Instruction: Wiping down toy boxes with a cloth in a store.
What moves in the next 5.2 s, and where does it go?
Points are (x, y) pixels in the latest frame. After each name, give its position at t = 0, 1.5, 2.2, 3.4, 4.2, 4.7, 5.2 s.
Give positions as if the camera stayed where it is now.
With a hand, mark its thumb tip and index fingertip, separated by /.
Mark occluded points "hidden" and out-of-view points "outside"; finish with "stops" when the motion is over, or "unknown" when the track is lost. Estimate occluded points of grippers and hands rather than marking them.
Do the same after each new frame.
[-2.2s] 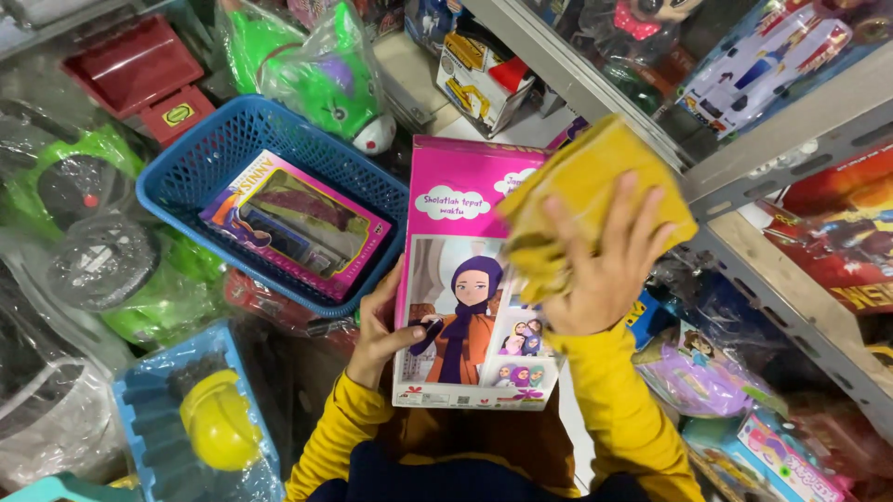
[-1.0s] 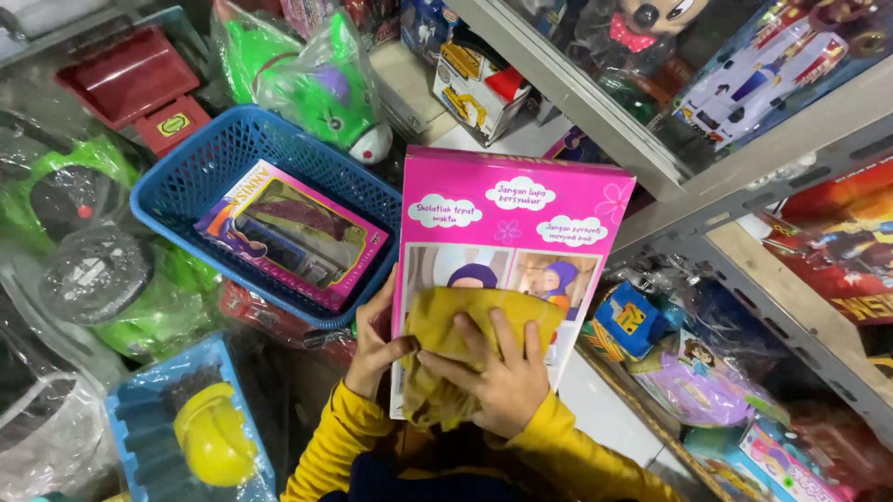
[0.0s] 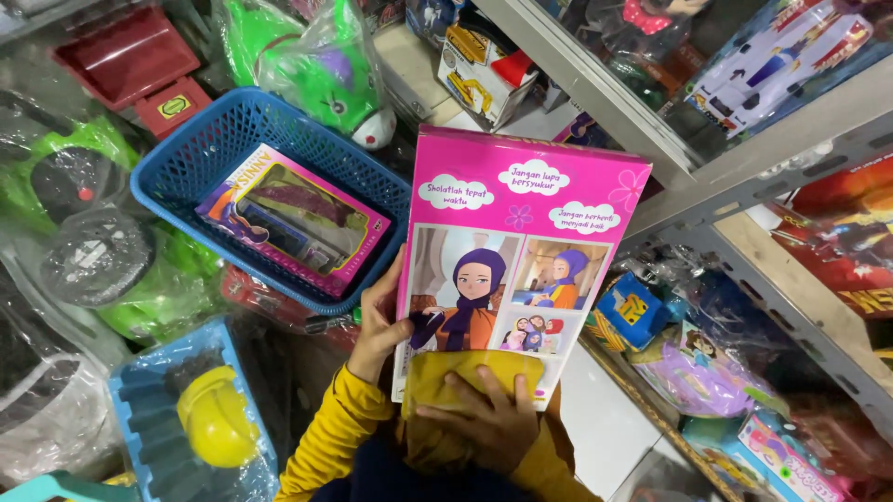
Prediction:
yellow cloth: (467, 397) (484, 185) (498, 357) (516, 316) (515, 192) (508, 262) (546, 338)
left hand: (410, 323)/(408, 245) (409, 330)/(402, 255) (406, 325)/(401, 248) (417, 325)/(406, 249) (410, 333)/(416, 270) (406, 326)/(399, 253) (404, 326)/(400, 250)
right hand: (457, 407)/(438, 388) (455, 252)/(426, 198) (488, 369)/(476, 342) (454, 358)/(454, 321) (483, 243)/(463, 195) (494, 311)/(470, 268) (493, 382)/(514, 337)

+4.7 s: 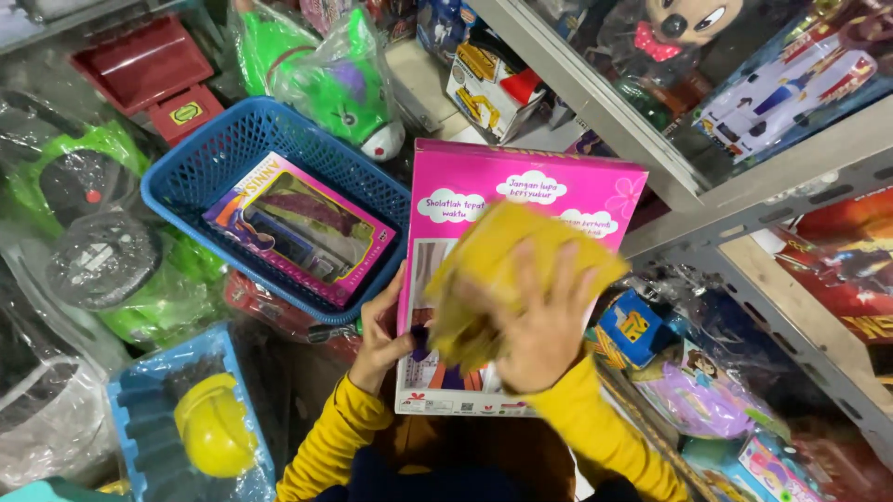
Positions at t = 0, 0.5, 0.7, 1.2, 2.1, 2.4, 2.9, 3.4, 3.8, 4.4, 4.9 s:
yellow cloth: (516, 276) (553, 353) (487, 412) (467, 391) (555, 204) (471, 251) (601, 222) (528, 378) (509, 405) (464, 382) (493, 281)
left hand: (412, 337)/(407, 263) (411, 338)/(407, 261) (413, 337)/(409, 260) (415, 333)/(406, 262) (419, 339)/(408, 262) (368, 287)/(416, 272) (423, 335)/(409, 258) (422, 335)/(409, 260) (424, 335)/(411, 264) (419, 339)/(411, 259) (420, 344)/(408, 271)
right hand: (501, 325)/(478, 282) (498, 396)/(520, 351) (472, 428)/(451, 406) (432, 401)/(427, 380) (509, 270)/(469, 224) (464, 290)/(420, 257) (532, 273)/(556, 214) (500, 387)/(497, 369) (473, 418)/(464, 395) (441, 402)/(428, 374) (458, 329)/(440, 280)

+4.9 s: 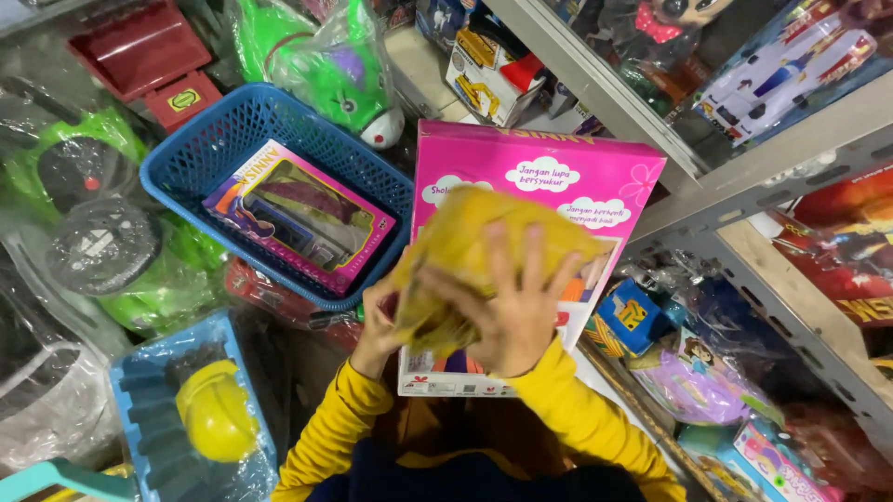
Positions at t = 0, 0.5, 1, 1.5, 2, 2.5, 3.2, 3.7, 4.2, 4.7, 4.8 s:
yellow cloth: (491, 262) (585, 195) (485, 370) (474, 370) (559, 287) (587, 389) (642, 347) (642, 331) (569, 196) (503, 238) (566, 218)
pink Annisa doll box: (519, 262) (502, 269) (506, 259) (505, 260) (496, 268) (535, 290) (531, 320) (521, 279) (493, 275) (503, 274) (506, 271)
left hand: (417, 328)/(406, 257) (408, 324)/(401, 253) (409, 315)/(405, 242) (410, 318)/(401, 242) (410, 342)/(388, 255) (455, 355)/(467, 284) (496, 313)/(450, 244) (439, 301)/(417, 243) (411, 309)/(390, 258) (416, 316)/(416, 275) (412, 314)/(399, 255)
right hand: (456, 310)/(438, 260) (514, 244)/(528, 192) (471, 388)/(464, 356) (436, 389)/(433, 360) (514, 322)/(530, 270) (507, 417)/(536, 328) (604, 387)/(580, 374) (603, 352)/(593, 334) (507, 241)/(515, 188) (482, 292)/(443, 248) (507, 267)/(500, 206)

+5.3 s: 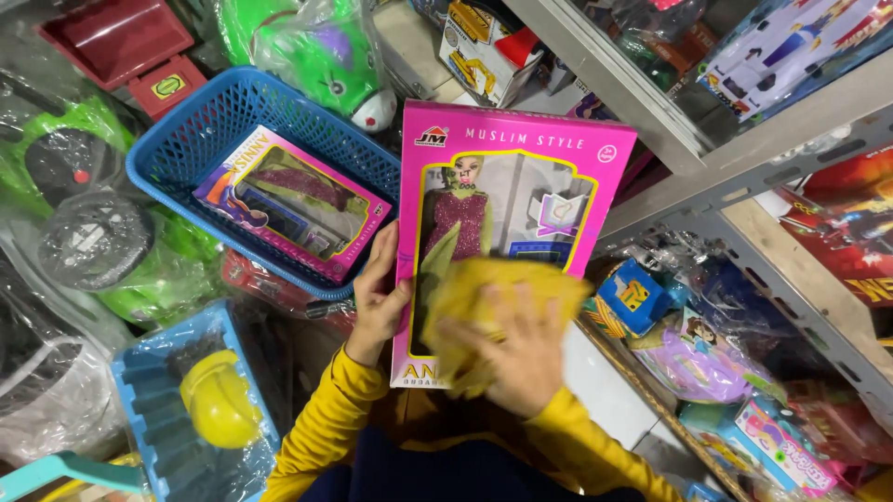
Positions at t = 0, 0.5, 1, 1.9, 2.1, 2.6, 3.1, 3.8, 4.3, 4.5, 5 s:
yellow cloth: (500, 318) (533, 328) (473, 321) (561, 171) (498, 263) (560, 301) (444, 379) (527, 175) (513, 286) (494, 359) (577, 235)
pink Annisa doll box: (500, 247) (498, 242) (500, 247) (506, 251) (505, 250) (501, 247) (507, 246) (502, 256) (509, 253) (500, 253) (408, 238)
left hand: (412, 285)/(398, 229) (411, 279)/(396, 223) (410, 280)/(396, 227) (415, 285)/(403, 231) (416, 284)/(405, 229) (414, 282)/(400, 228) (415, 281)/(403, 225) (413, 287)/(398, 232) (418, 283)/(408, 226) (416, 281)/(400, 227) (317, 278)/(280, 214)
right hand: (490, 351)/(450, 323) (484, 361)/(480, 327) (461, 363)/(437, 334) (498, 223)/(491, 163) (493, 306)/(476, 247) (493, 352)/(511, 293) (424, 392)/(398, 380) (471, 215)/(479, 152) (482, 321)/(483, 274) (453, 392)/(443, 358) (572, 275)/(576, 234)

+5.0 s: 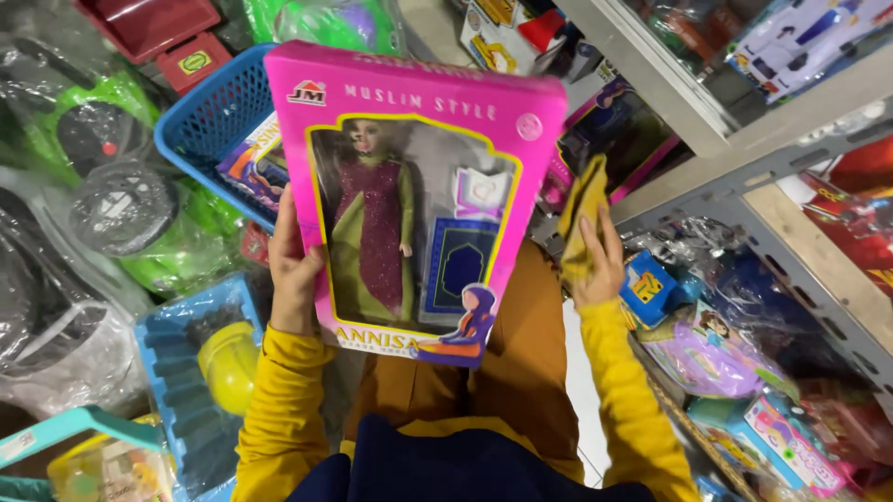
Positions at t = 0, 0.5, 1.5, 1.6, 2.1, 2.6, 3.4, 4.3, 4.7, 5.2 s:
yellow cloth: (583, 220) hidden hidden hidden (498, 201) stops
pink Annisa doll box: (412, 212) (438, 218) (508, 169) (527, 164) (552, 136) (584, 146) (591, 153) (593, 142) stops
pink Annisa doll box: (255, 165) (255, 165) (255, 165) (255, 165) (255, 165) (255, 165) (255, 165) (255, 165) (255, 165) (314, 186)
left hand: (319, 245)/(287, 183) (323, 244)/(311, 180) (353, 179)/(365, 144) (405, 188)/(407, 143) (492, 157)/(503, 122) (542, 99)/(552, 106) (557, 130)/(561, 119) (494, 116)/(496, 118) (313, 170)/(325, 172) (287, 205)/(302, 212)
right hand: (576, 260)/(582, 218) (534, 243)/(534, 216) (553, 268)/(543, 251) (538, 258)/(533, 242) (561, 222)/(556, 221) (552, 203)/(582, 200) (576, 194)/(578, 197) (558, 164)/(547, 171) (398, 135)/(391, 163) (368, 174)/(380, 195)

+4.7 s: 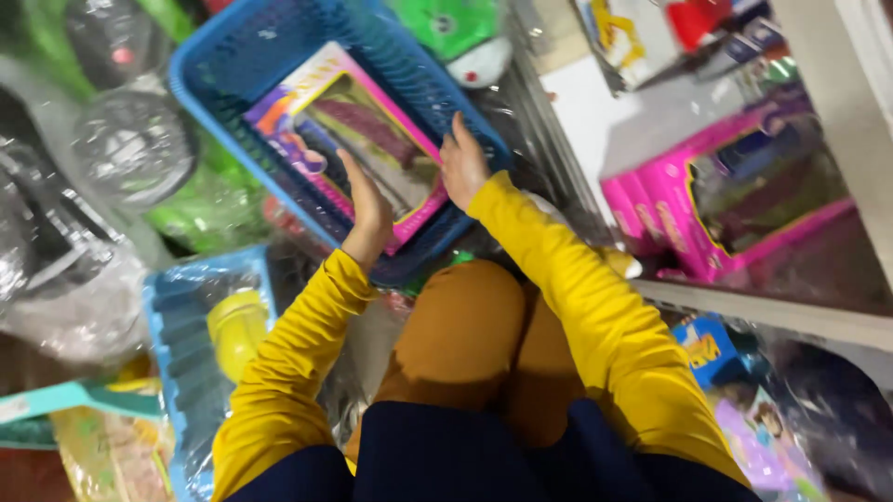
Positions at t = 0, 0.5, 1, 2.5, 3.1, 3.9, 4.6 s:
yellow cloth: (617, 261) (617, 261) hidden (674, 327) (715, 428) (702, 419) (773, 353)
pink Annisa doll box: (356, 144) (340, 150) (366, 130) (522, 313) (524, 338) (551, 366) (554, 348)
left hand: (343, 155)/(358, 147) (307, 180)/(323, 183) (311, 178)/(289, 169) (393, 342)/(375, 271) (406, 361)/(372, 300) (414, 369)/(381, 308) (417, 356)/(385, 305)
right hand: (462, 115)/(443, 139) (409, 139)/(419, 165) (460, 115)/(446, 93) (656, 293)/(654, 275) (672, 454)/(718, 390) (676, 457)/(692, 397) (728, 420)/(734, 359)

